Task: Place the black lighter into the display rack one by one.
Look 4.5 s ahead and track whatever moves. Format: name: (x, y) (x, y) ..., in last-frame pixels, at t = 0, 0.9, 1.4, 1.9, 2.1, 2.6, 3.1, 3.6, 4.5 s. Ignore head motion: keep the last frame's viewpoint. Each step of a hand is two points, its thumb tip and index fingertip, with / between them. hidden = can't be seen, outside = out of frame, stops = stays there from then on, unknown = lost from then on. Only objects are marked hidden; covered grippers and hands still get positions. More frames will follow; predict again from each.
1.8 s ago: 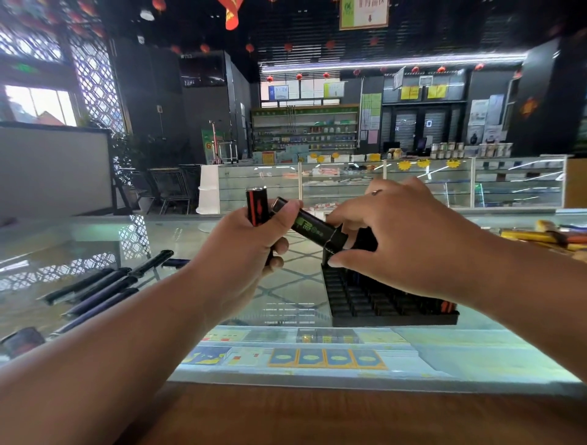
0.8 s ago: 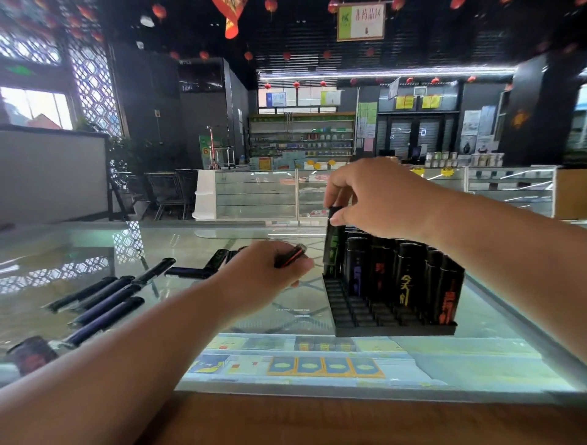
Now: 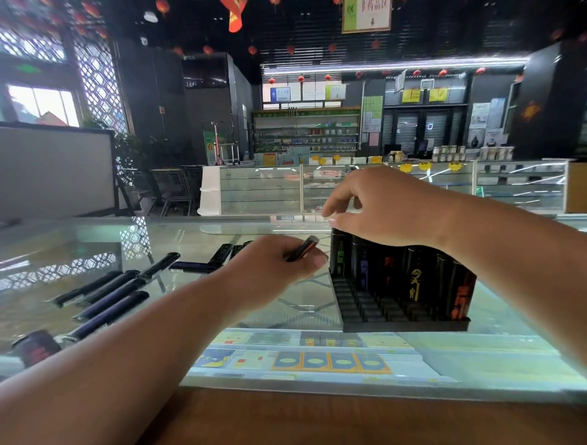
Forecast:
black lighter with red lettering: (302, 250) (325, 218) (355, 217) (383, 212) (400, 189) (401, 234) (395, 264) (390, 269) (390, 269)
left hand: (327, 256)/(323, 268) (315, 233)/(326, 245) (338, 252)/(341, 242) (363, 304)/(363, 295) (363, 304)/(362, 299) (362, 307)/(366, 298) (362, 308)/(367, 299) (352, 301)/(353, 302) (129, 341)/(126, 296)
right hand: (327, 216)/(321, 221) (341, 207)/(342, 203) (353, 225)/(362, 216) (368, 215)/(337, 172) (390, 190)/(354, 170) (383, 223)/(387, 195) (379, 251)/(382, 229) (373, 244)/(374, 231) (195, 329)/(201, 281)

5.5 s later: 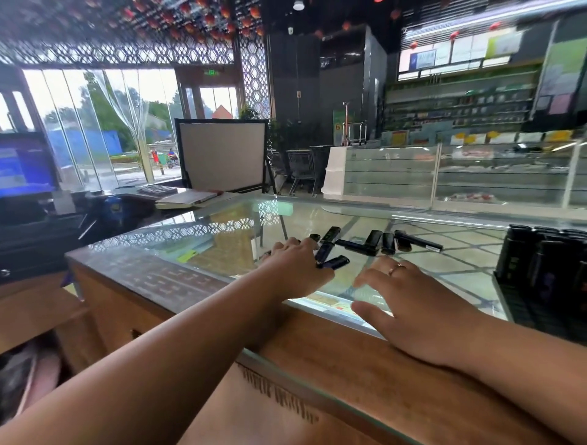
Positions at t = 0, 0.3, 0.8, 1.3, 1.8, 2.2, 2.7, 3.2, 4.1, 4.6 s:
black lighter with purple lettering: (332, 264) (342, 256) (341, 253) (377, 235) (534, 221) outside (582, 279) (577, 279) hidden hidden
black lighter with red lettering: hidden hidden hidden hidden (439, 275) (460, 275) (481, 274) (495, 270) (519, 246) (551, 238)
black lighter with purple lettering: (322, 254) (331, 249) (348, 238) (367, 227) (503, 216) (534, 214) (509, 215) (499, 209) (485, 205) (507, 212)
left hand: (333, 270)/(315, 242) (352, 260)/(325, 247) (334, 266)/(328, 256) (374, 241)/(372, 252) (520, 227)/(530, 236) (555, 212)/(536, 242) (516, 199)/(532, 230) (500, 178)/(531, 213) (466, 165)/(497, 195) (484, 172)/(556, 187)
right hand: (348, 299)/(346, 281) (351, 297)/(349, 278) (353, 297)/(350, 279) (393, 240)/(391, 214) (512, 195)/(516, 193) outside (550, 251)/(548, 239) (558, 252)/(553, 248) (500, 268)/(549, 270) (532, 250)/(538, 262)

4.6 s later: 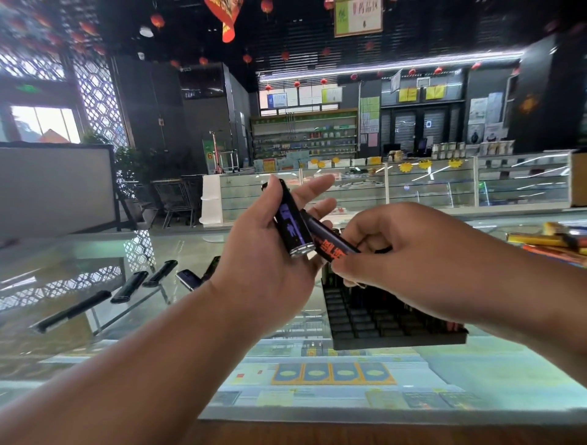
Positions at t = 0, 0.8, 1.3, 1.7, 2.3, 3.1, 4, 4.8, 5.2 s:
black lighter with red lettering: (331, 241) (374, 200) (387, 221) (397, 235) (387, 277) (386, 289) stops
black lighter with purple lettering: (290, 218) (304, 232) (322, 223) (335, 239) (331, 251) (344, 261) (363, 260) (367, 284) (365, 284)
left hand: (278, 179)/(336, 188) (321, 197)/(351, 229) (349, 221)/(365, 250) (369, 245)/(373, 262) (361, 260)/(356, 282) (373, 277)/(336, 288) (361, 299)/(341, 301) (357, 314)/(341, 317) (355, 315)/(341, 316)
right hand: (321, 256)/(330, 268) (372, 174)/(369, 225) (373, 225)/(379, 223) (375, 227)/(365, 200) (366, 263)/(373, 240) (368, 251)/(354, 241) (366, 225)/(368, 233) (346, 267)/(345, 261) (354, 272)/(346, 247)

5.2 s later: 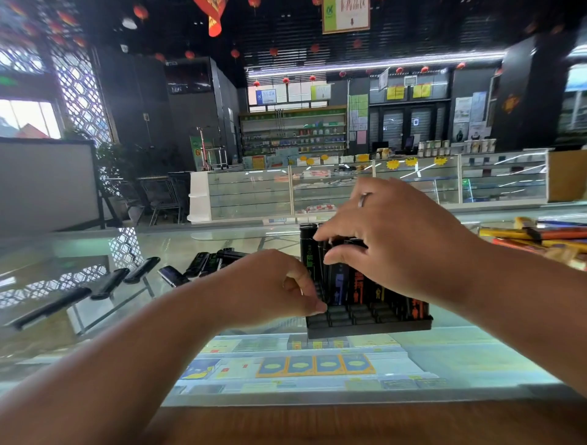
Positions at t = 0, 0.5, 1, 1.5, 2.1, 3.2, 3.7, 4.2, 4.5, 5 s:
black lighter with green lettering: (141, 270) (141, 270) (141, 270) (141, 270) (141, 270) (157, 259) (142, 252) (208, 227) (299, 208) (303, 236)
black lighter with green lettering: (110, 284) (110, 284) (110, 284) (110, 284) (110, 284) hidden (143, 260) (195, 257) (225, 256) (273, 253)
black lighter with green lettering: (50, 307) (50, 307) (50, 307) (61, 295) (72, 284) hidden hidden hidden hidden (281, 260)
left hand: (331, 305)/(317, 306) (329, 304)/(315, 305) (270, 290)/(263, 290) (101, 284)/(79, 265) (78, 280)/(77, 271) (145, 271)/(144, 265) (155, 274)/(151, 278) (233, 269)/(235, 260) (304, 260)/(312, 251) (286, 271)/(287, 269)
right hand: (329, 264)/(321, 241) (330, 256)/(324, 241) (286, 281)/(281, 259) (186, 352)/(179, 299) (135, 326)/(145, 295) (133, 317)/(147, 300) (149, 282)/(155, 238) (203, 208)/(204, 209) (308, 169)/(306, 181) (286, 217)/(290, 222)

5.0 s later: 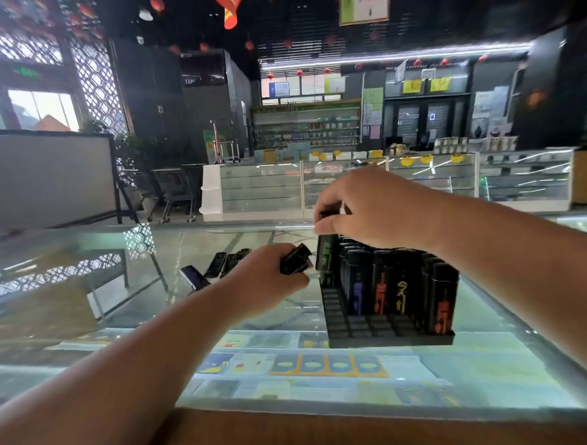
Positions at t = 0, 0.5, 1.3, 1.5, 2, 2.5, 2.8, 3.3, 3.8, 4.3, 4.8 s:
black lighter with green lettering: (327, 244) (328, 270) (328, 266) (328, 266) (328, 266) (328, 266) hidden hidden hidden hidden hidden
black lighter with green lettering: (294, 259) (296, 260) (290, 237) (294, 233) (295, 232) (305, 236) (328, 264) (330, 274) stops
black lighter with green lettering: (303, 266) (302, 267) (296, 246) (298, 250) (295, 257) (296, 270) (296, 277) (298, 278) (270, 251) (274, 261) (300, 258)
left hand: (306, 275)/(307, 274) (314, 276)/(315, 269) (312, 258)/(314, 258) (321, 262)/(324, 252) (313, 264)/(316, 249) (314, 275)/(319, 268) (312, 284)/(315, 280) (312, 285)/(316, 280) (293, 221)/(312, 237) (285, 241)/(301, 267) (296, 235)/(314, 279)
right hand: (310, 225)/(313, 230) (309, 259)/(313, 244) (292, 223)/(289, 219) (299, 212)/(302, 218) (305, 212)/(297, 211) (306, 212)/(297, 199) (318, 234)/(313, 233) (317, 248)/(319, 247) (308, 232)/(302, 222) (300, 247)/(282, 234) (306, 224)/(308, 229)

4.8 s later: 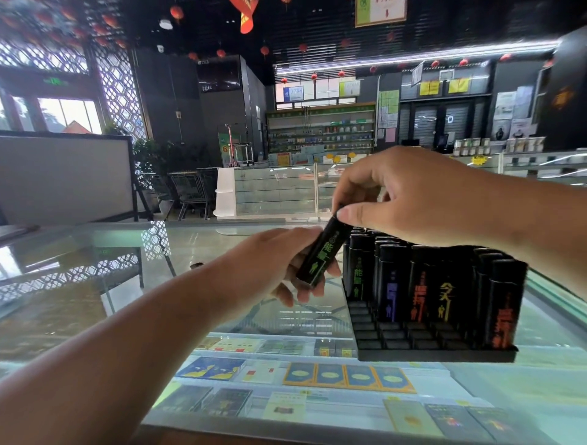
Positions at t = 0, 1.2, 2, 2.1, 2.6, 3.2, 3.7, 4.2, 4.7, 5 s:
black lighter with green lettering: (324, 250) (361, 274) (354, 259) (354, 258) (350, 249) (350, 249) (350, 249) (350, 249) (350, 249) hidden
bunch of black lighters: (218, 264) (218, 264) (218, 264) (218, 264) (218, 264) (224, 266) (247, 254) (246, 255) (255, 202) (276, 198)
left hand: (316, 227)/(337, 277) (356, 298)/(348, 294) (289, 259)/(288, 256) (277, 255)/(274, 249) (240, 243)/(240, 246) (230, 254)/(203, 250) (252, 260)/(238, 254) (234, 262)/(235, 256) (273, 216)/(269, 232) (297, 218)/(286, 237)
right hand: (329, 212)/(332, 219) (339, 249)/(348, 243) (304, 235)/(308, 222) (292, 257)/(292, 240) (262, 324)/(259, 286) (255, 331)/(253, 294) (254, 332)/(252, 291) (253, 330)/(250, 291) (265, 317)/(264, 296) (307, 207)/(302, 182)

